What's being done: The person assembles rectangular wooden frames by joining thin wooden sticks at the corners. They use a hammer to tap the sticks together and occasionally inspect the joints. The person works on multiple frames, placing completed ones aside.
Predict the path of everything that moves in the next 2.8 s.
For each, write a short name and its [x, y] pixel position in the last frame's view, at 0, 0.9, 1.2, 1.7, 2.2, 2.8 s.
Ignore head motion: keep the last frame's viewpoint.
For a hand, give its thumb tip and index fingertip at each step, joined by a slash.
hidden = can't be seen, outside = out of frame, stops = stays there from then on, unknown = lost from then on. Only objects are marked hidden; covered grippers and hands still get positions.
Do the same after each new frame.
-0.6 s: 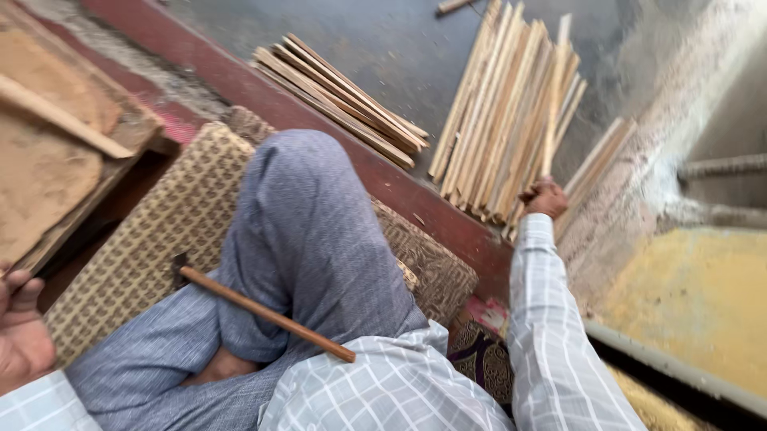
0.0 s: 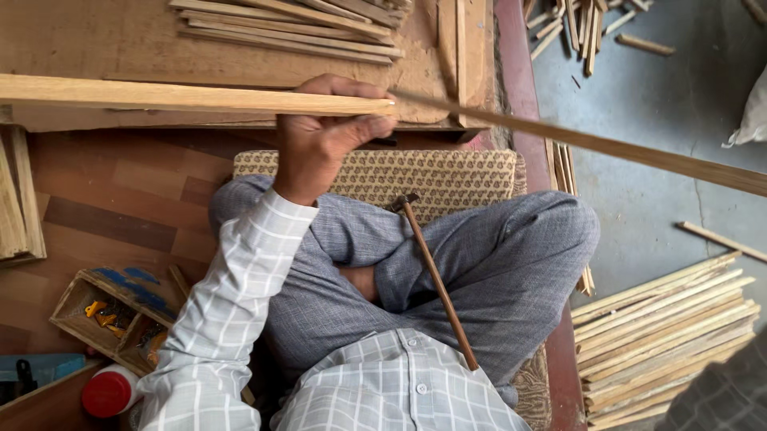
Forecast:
long wooden stick: [180, 96] [103, 61] [86, 42] [46, 47] [55, 70] [70, 36]
thin wooden stick: [587, 141] hidden hidden [343, 112] [327, 104] [343, 90]
small hammer with wooden handle: [436, 280] [436, 280] [436, 280] [436, 280] [432, 248] [536, 92]
left hand: [387, 120]/[379, 101] [430, 80]/[435, 49] [408, 70]/[415, 43] [363, 60]/[368, 28] [361, 29]/[359, 3] [381, 9]/outside
right hand: [556, 221]/[562, 216] [445, 102]/[454, 71] [389, 90]/[394, 67] [352, 81]/[356, 57] [419, 244]/[430, 213] [582, 183]/[594, 140]

